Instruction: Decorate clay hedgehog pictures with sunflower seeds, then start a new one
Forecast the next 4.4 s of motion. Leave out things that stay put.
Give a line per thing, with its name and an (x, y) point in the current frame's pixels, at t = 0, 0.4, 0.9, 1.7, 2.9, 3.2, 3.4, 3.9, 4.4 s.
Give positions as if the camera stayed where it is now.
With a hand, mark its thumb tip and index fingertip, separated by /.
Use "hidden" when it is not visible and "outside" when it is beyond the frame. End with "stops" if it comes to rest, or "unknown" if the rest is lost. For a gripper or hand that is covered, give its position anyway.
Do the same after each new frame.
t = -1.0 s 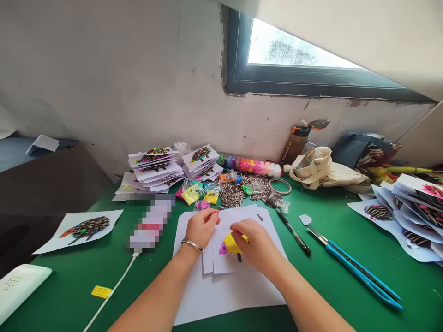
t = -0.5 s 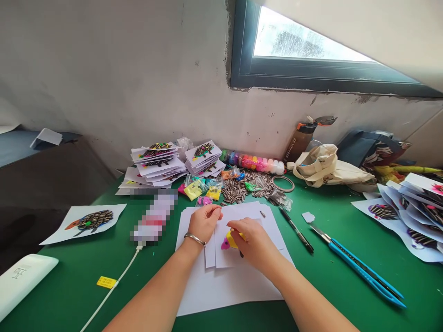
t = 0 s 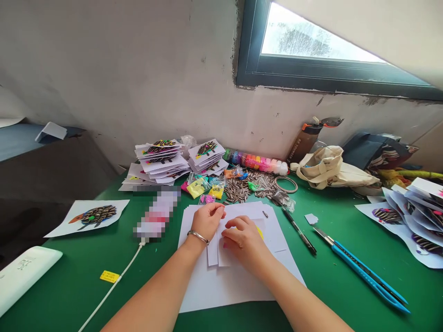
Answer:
striped sunflower seed: hidden hidden hidden hidden hidden hidden (249, 196) (237, 218) (236, 228)
right hand: (228, 237)/(222, 240) (225, 239)/(218, 243) (235, 241)/(220, 242) (240, 240)/(222, 243) (239, 196)/(235, 197) (253, 194)/(246, 193) (254, 199)/(247, 199) (242, 222)/(236, 218) (243, 224)/(236, 227)

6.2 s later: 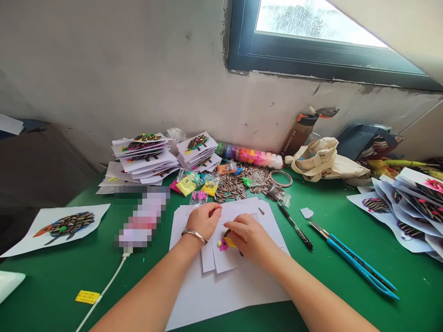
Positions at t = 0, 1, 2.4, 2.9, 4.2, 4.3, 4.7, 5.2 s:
striped sunflower seed: hidden (244, 206) (231, 238) stops
left hand: (219, 209)/(223, 210) (220, 211)/(224, 209) (220, 211)/(225, 210) (225, 217)/(232, 213) stops
right hand: (233, 231)/(225, 233) (248, 206)/(242, 207) (240, 238)/(231, 241) (240, 239)/(229, 241) (238, 239)/(228, 245) (240, 239)/(228, 240) (236, 247)/(227, 248) (239, 245)/(226, 244)

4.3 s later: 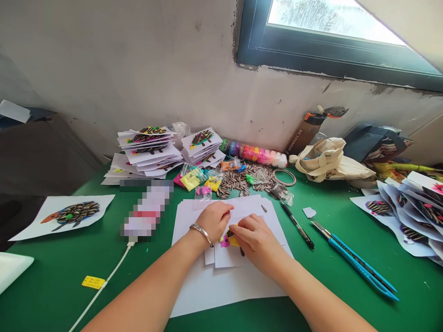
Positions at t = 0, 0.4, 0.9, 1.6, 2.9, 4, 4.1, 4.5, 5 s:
striped sunflower seed: (264, 208) (264, 208) (264, 208) (264, 208) (232, 236) stops
right hand: (242, 234)/(230, 234) (238, 242)/(229, 242) (241, 240)/(229, 239) (270, 208)/(263, 206) (238, 238)/(231, 242) (238, 236)/(230, 242) (237, 236)/(230, 242) (239, 245)/(227, 244) (239, 240)/(229, 238)

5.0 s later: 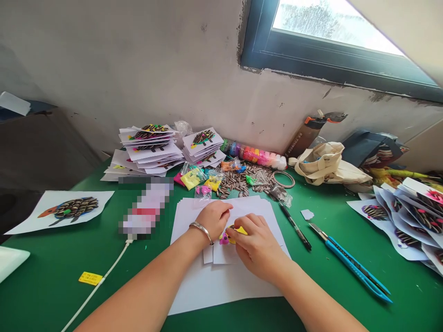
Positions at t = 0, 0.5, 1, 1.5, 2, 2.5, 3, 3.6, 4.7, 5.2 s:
right hand: (238, 239)/(228, 237) (242, 236)/(229, 234) (253, 219)/(240, 215) (246, 194)/(246, 198) (249, 194)/(244, 194) (244, 240)/(238, 243) (240, 240)/(232, 241) (238, 241)/(234, 247) (242, 238)/(241, 245) (242, 236)/(237, 240)

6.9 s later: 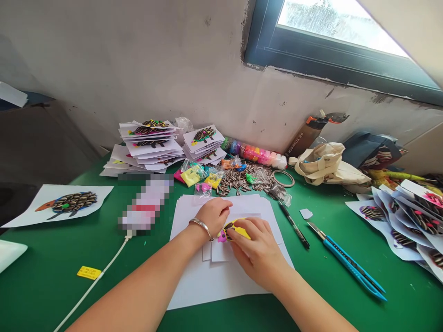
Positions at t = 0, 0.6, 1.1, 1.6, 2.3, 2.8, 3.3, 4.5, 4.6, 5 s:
right hand: (240, 239)/(229, 232) (245, 232)/(238, 231) (232, 194)/(230, 200) (230, 191)/(229, 191) (246, 219)/(236, 219) (243, 217)/(237, 223) (242, 218)/(233, 222) (242, 218)/(237, 223) (242, 218)/(239, 225) (245, 209)/(239, 214)

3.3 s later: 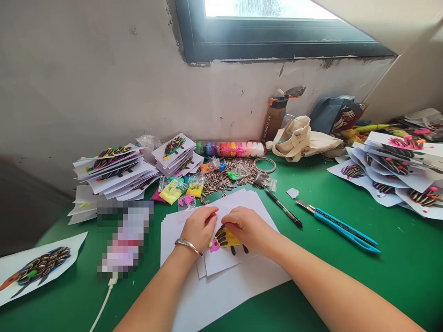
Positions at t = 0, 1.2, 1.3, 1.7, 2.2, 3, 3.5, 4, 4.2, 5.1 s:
striped sunflower seed: hidden hidden hidden hidden hidden (233, 211) (224, 232) stops
right hand: (230, 222)/(222, 229) (231, 222)/(227, 228) (231, 222)/(230, 230) (231, 212)/(228, 218) (205, 205)/(205, 208) (237, 209)/(232, 211) (233, 229)/(227, 236) (233, 229)/(225, 235) (234, 229)/(227, 234) (234, 228)/(231, 236)

